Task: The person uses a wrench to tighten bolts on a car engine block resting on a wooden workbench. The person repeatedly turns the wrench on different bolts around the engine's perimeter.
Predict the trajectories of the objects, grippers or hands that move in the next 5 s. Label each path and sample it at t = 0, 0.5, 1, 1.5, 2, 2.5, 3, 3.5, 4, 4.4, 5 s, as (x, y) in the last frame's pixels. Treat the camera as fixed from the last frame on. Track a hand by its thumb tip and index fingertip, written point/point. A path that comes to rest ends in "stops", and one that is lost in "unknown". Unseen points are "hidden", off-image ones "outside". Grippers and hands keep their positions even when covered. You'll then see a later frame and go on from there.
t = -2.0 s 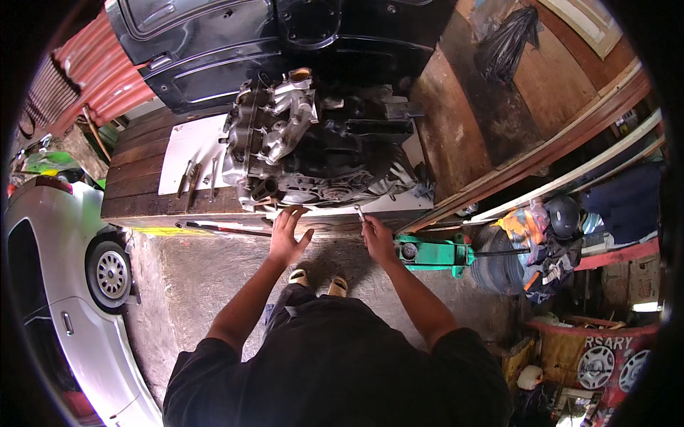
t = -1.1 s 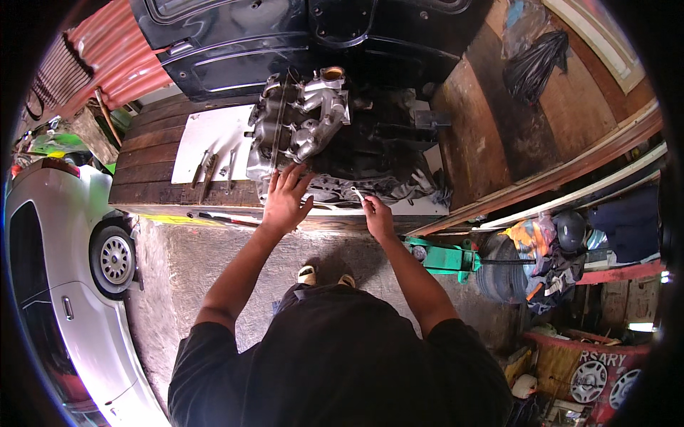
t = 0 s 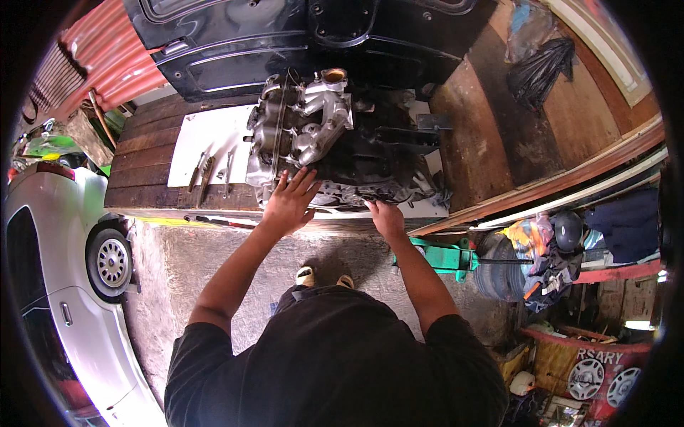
silver wrench: (369, 204) (370, 206) (369, 202) (361, 193) (377, 201) (360, 208) (358, 207) (366, 205) (360, 193) (360, 194) (360, 208)
left hand: (312, 211)/(319, 182) (313, 211)/(318, 183) (313, 209)/(318, 182) (314, 208)/(317, 182) (315, 205)/(321, 184) (310, 205)/(316, 187) (309, 200)/(315, 193) (308, 199)/(314, 193) (305, 197)/(310, 193) (303, 195)/(307, 190) (307, 201)/(311, 195)
right hand: (367, 203)/(376, 210) (368, 206)/(378, 211) (367, 203)/(379, 208) (369, 200)/(370, 201) (380, 206)/(380, 201) (361, 209)/(359, 210) (358, 207)/(359, 210) (366, 205)/(378, 211) (368, 201)/(371, 201) (364, 200)/(367, 198) (362, 210)/(361, 211)

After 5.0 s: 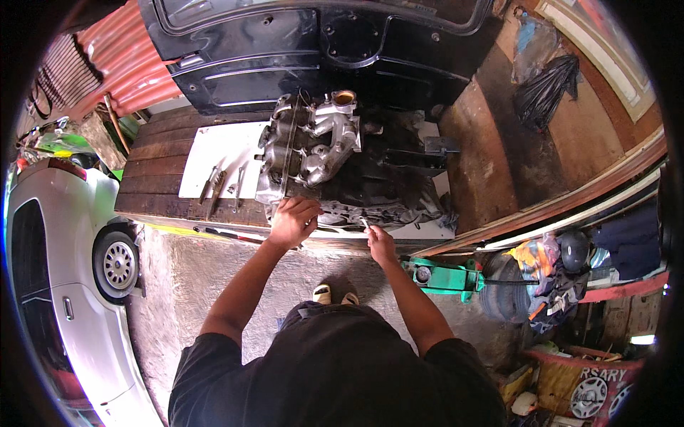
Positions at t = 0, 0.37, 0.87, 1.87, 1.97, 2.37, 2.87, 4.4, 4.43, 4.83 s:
silver wrench: (367, 226) (370, 227) (375, 222) (362, 211) (359, 212) (374, 231) (367, 226) (371, 222) (372, 223) (369, 218)
left hand: (314, 219)/(318, 213) (314, 220)/(320, 215) (314, 220)/(318, 212) (306, 223)/(303, 202) (306, 225)/(305, 203) (311, 225)/(309, 203) (311, 226)/(310, 203) (319, 217)/(321, 198) (318, 220)/(321, 201) (316, 214)/(320, 206)
right hand: (368, 228)/(367, 229) (370, 226)/(373, 230) (375, 224)/(384, 228) (372, 219)/(372, 219) (371, 221)/(371, 222) (378, 238)/(380, 233) (368, 233)/(368, 229) (373, 225)/(378, 226) stops

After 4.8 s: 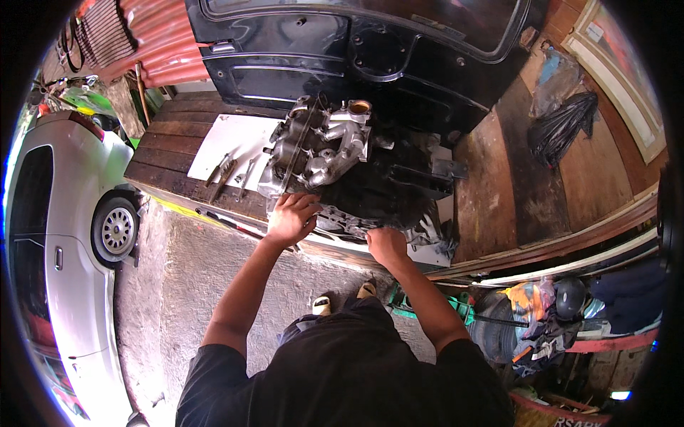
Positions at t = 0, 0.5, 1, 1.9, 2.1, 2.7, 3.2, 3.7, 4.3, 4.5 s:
right hand: (368, 237)/(374, 240) (364, 243)/(364, 238) (359, 243)/(359, 240) (365, 242)/(373, 243) (367, 242)/(373, 243) (366, 240)/(372, 241) (369, 240)/(374, 241) (370, 236)/(374, 234) (368, 247)/(368, 244) (360, 244)/(361, 243)

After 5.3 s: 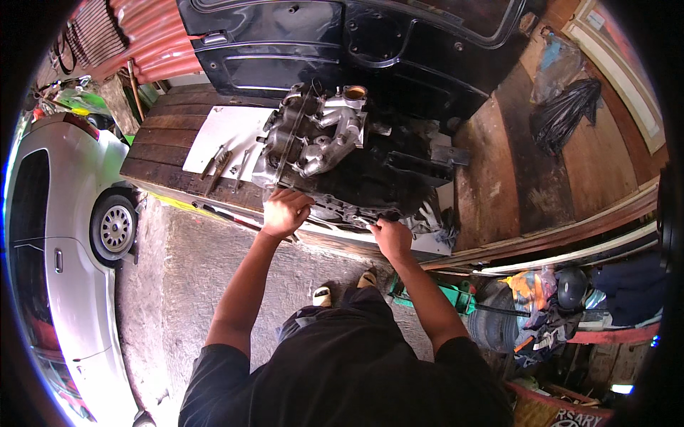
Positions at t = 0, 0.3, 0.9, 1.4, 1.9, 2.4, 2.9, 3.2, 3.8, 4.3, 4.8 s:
silver wrench: (371, 223) (366, 220) (365, 224) (363, 223) (359, 212) (375, 230) (363, 232) (361, 231) (362, 230) (367, 228) (369, 220)
right hand: (369, 227)/(379, 229) (367, 225)/(378, 227) (366, 226)/(374, 230) (368, 230)/(371, 231) (367, 222)/(366, 223) (379, 238)/(382, 235) (361, 234)/(363, 231) (359, 233)/(363, 230) (361, 231)/(362, 233) (368, 230)/(376, 236) (369, 222)/(374, 221)

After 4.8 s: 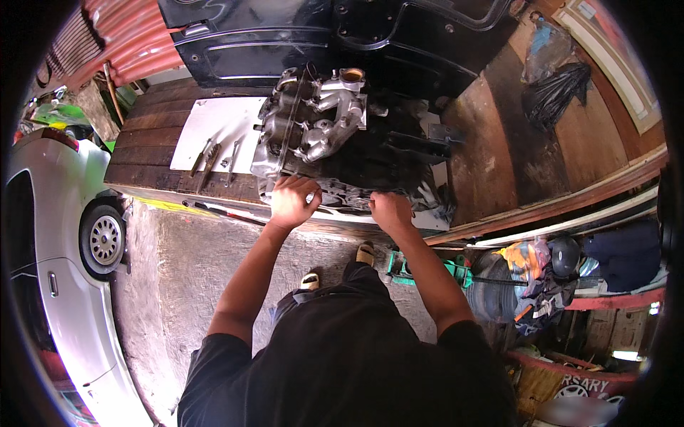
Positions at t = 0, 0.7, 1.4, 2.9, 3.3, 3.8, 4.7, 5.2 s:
right hand: (370, 203)/(375, 202) (365, 214)/(367, 212) (360, 212)/(364, 212) (365, 215)/(366, 213) (360, 211)/(362, 208) (359, 209)/(363, 211) (372, 205)/(381, 203) (369, 208)/(372, 205)

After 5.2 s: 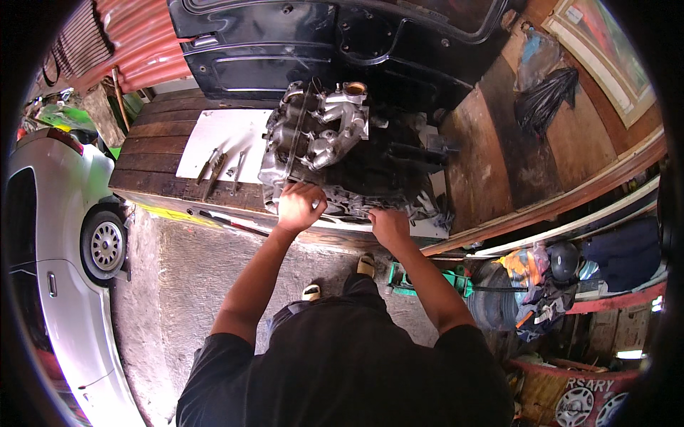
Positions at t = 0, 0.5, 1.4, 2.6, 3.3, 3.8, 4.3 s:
right hand: (372, 216)/(374, 213) (368, 224)/(369, 223) (363, 221)/(366, 226) (369, 221)/(371, 218) (362, 220)/(363, 218) (364, 220)/(367, 221) (376, 214)/(384, 212)

